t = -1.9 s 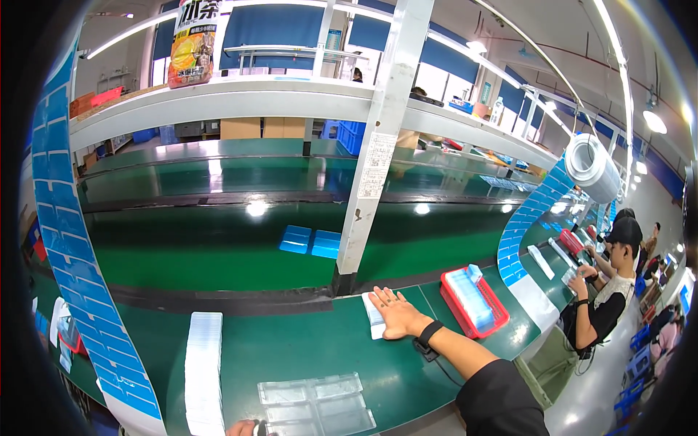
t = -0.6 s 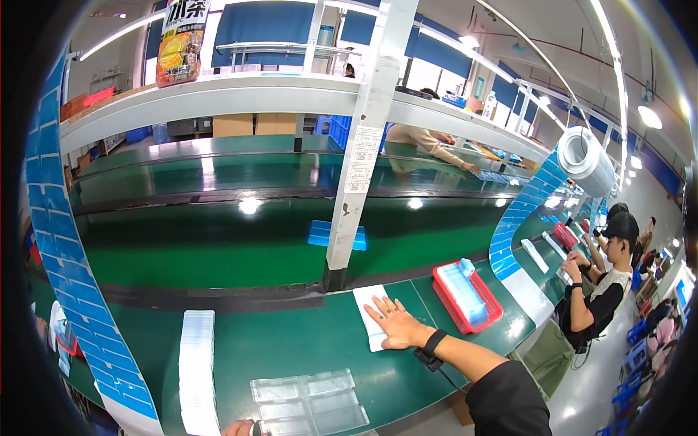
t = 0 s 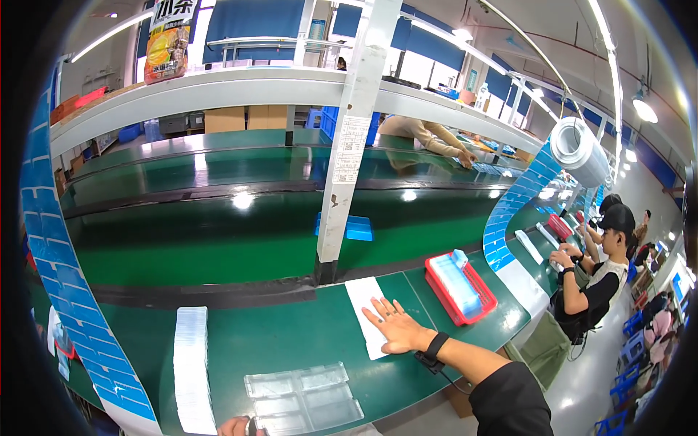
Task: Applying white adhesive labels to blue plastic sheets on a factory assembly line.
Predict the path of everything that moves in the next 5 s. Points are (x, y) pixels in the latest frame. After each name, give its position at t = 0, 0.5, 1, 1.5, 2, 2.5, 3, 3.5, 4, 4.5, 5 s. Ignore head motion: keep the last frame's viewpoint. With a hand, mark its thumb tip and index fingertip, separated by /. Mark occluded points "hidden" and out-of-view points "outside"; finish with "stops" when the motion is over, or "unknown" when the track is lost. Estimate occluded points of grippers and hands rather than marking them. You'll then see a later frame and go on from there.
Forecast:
stack of white labels: (368, 314) (370, 320) (371, 323) (373, 327) (369, 329) stops
small bunch of white labels: hidden hidden hidden hidden hidden hidden hidden hidden hidden (208, 422) (293, 421)
small bunch of white labels: hidden hidden hidden hidden hidden hidden hidden hidden hidden (375, 392) (325, 415)
left hand: (260, 430)/(245, 420) (260, 430)/(245, 420) (259, 429)/(245, 419) (259, 429)/(247, 420) (257, 428)/(245, 419) (221, 435)/(206, 422) (187, 426)/(176, 408) (207, 431)/(202, 414) (211, 432)/(202, 418) (190, 413)/(214, 414) (282, 423)/(291, 416)

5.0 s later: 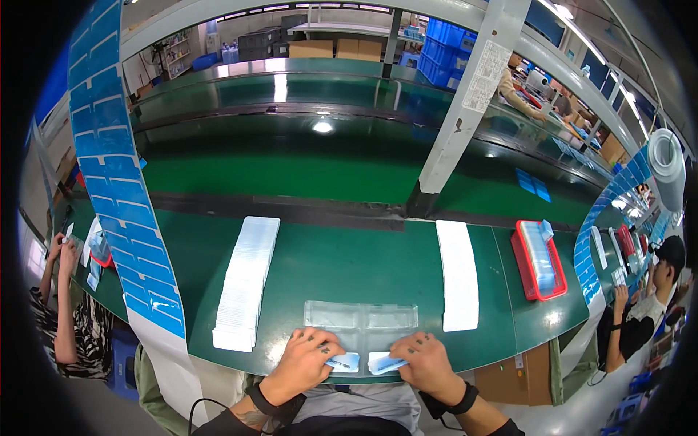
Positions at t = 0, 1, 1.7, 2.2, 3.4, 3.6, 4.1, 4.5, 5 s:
small bunch of white labels: (344, 362) (345, 339) (343, 339) (333, 339) stops
small bunch of white labels: (384, 362) (383, 340) stops
hanging roll of blue sheets on white backing: (111, 185) (111, 185) (111, 185) (111, 185) (111, 185) (79, 173) hidden (94, 206) (128, 168)
blue plastic sheet: hidden hidden hidden hidden (171, 294) (182, 306) (186, 403) (397, 359) (304, 416)
left hand: (329, 360)/(341, 355) (338, 333)/(339, 325) (342, 345)/(339, 321) (350, 379)/(343, 347) (143, 300)/(122, 288) (177, 360)/(174, 356) outside/(202, 431) (168, 398)/(167, 395) (284, 404)/(317, 403)
right hand: (401, 361)/(395, 355) (399, 332)/(392, 325) (383, 348)/(390, 326) (379, 385)/(389, 353) (352, 406)/(348, 399) (306, 422)/(301, 416) outside (462, 378)/(450, 356) outside

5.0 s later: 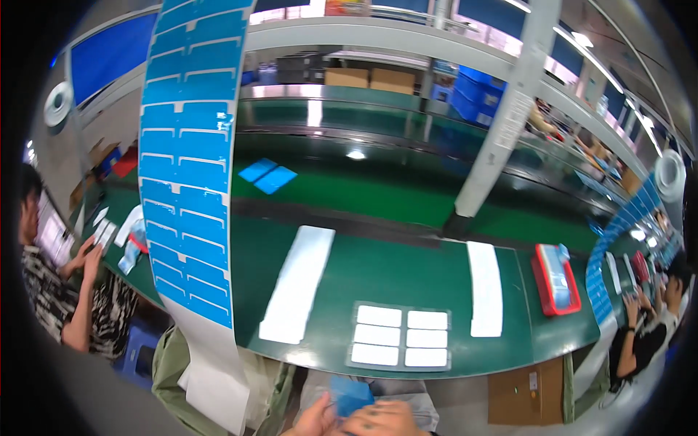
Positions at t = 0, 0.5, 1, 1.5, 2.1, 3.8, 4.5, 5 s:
blue plastic sheet: (351, 397) (358, 405) (400, 350) (407, 353) (403, 355) (391, 355) (391, 356) (398, 354)
left hand: (323, 395)/(353, 397) (327, 373)/(331, 362) (334, 323)/(334, 316) (353, 323)/(354, 319) (352, 356)/(351, 354) (369, 365)/(372, 353) (391, 356)/(396, 332) (373, 378)/(343, 334)
right hand: outside/(349, 430) (421, 404)/(423, 406) (441, 347)/(437, 338) (452, 347)/(447, 338) (450, 347)/(449, 337) (446, 370)/(444, 361) (412, 352)/(414, 336) (448, 334)/(453, 347)

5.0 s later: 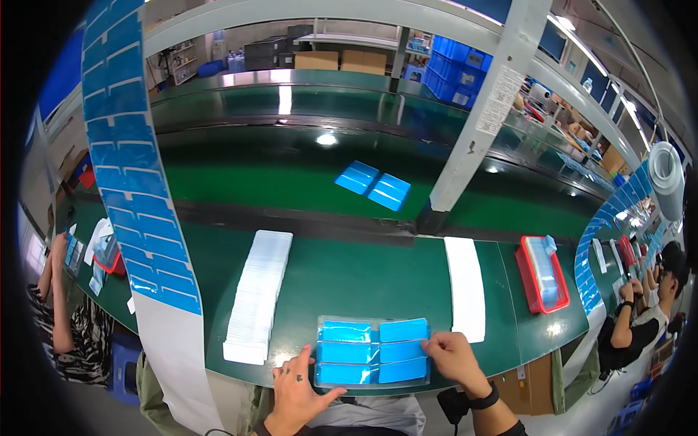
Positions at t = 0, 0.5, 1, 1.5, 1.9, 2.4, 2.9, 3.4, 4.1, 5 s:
blue plastic sheet: (373, 352) (418, 341) (341, 159) stops
small bunch of white labels: hidden hidden hidden hidden (243, 355) (233, 355) (323, 350) (356, 375) (352, 354) (351, 351)
small bunch of white labels: hidden hidden hidden hidden (461, 333) (476, 346) (413, 359) (388, 375) (388, 354) (392, 351)
left hand: (344, 393)/(306, 348) (334, 375)/(314, 348) (247, 360)/(243, 341) (236, 366)/(232, 349) (240, 364)/(236, 347) (227, 355)/(219, 354) (320, 350)/(325, 349) (339, 372)/(354, 366) (346, 345)/(349, 338) (354, 373)/(345, 341)
right hand: (422, 342)/(429, 355) (406, 310)/(431, 328) (449, 210)/(463, 227) (465, 339)/(467, 325) (466, 340)/(468, 324) (472, 345)/(467, 342) (415, 358)/(416, 353) (402, 372)/(392, 365) (397, 344)/(392, 341) (388, 372)/(398, 342)

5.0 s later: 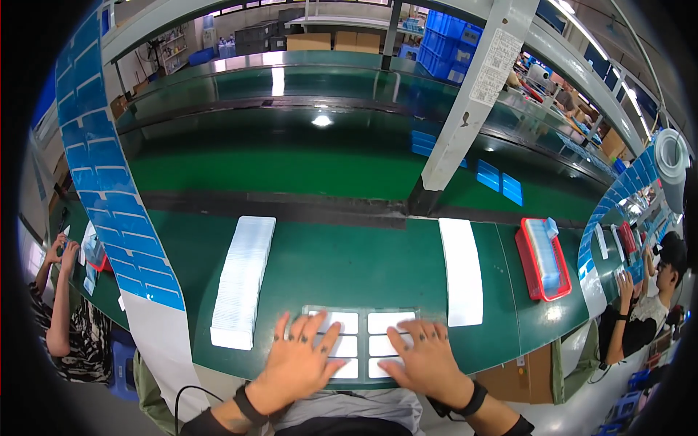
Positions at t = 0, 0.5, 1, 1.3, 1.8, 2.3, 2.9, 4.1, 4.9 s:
hanging roll of blue sheets on white backing: (98, 180) (98, 180) (98, 180) (98, 180) (93, 188) (57, 296) (117, 177) (96, 204) (96, 204)
blue plastic sheet: hidden hidden hidden (156, 283) (192, 351) (210, 407) (360, 376) (333, 395) (372, 348)
left hand: (345, 367)/(336, 332) (348, 398)/(334, 361) (337, 405)/(331, 373) (129, 299)/(97, 289) (190, 400)/(190, 401) outside/(200, 428) (178, 391)/(167, 380) (266, 394)/(272, 374) (305, 329)/(308, 324)
right hand: (381, 366)/(392, 334) (385, 405)/(396, 370) (412, 392)/(415, 372) (403, 408)/(402, 396) outside/(215, 435) outside (434, 422)/(429, 420) (406, 400)/(407, 404) (429, 356)/(420, 341)

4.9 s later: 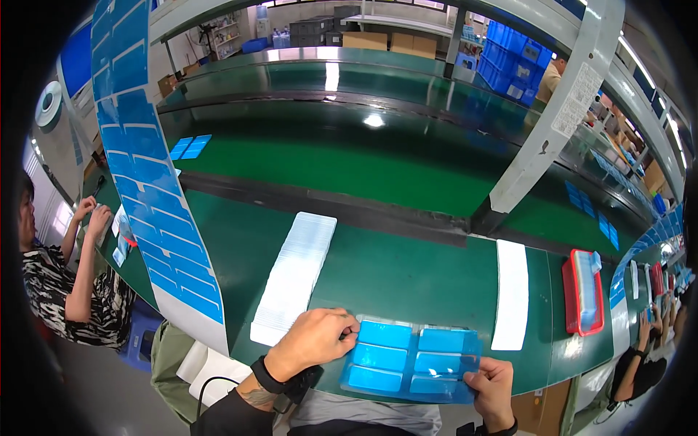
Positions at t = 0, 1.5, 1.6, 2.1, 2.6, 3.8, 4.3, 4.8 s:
blue plastic sheet: (412, 361) (399, 356) (400, 356) (396, 357) (398, 357) (404, 350) (479, 347) (422, 134)
left hand: (352, 336)/(355, 330) (335, 377)/(336, 375) (336, 376)/(337, 375) (333, 376)/(333, 375) (373, 371)/(382, 354) (359, 392)/(331, 340) (347, 388)/(334, 345) (277, 343)/(280, 325)
right hand: (466, 376)/(461, 360) (465, 344)/(465, 343) (465, 344)/(464, 345) (456, 391)/(457, 388) (439, 377)/(434, 360) (445, 356)/(455, 372) (532, 345)/(536, 366) (553, 163)/(551, 187)

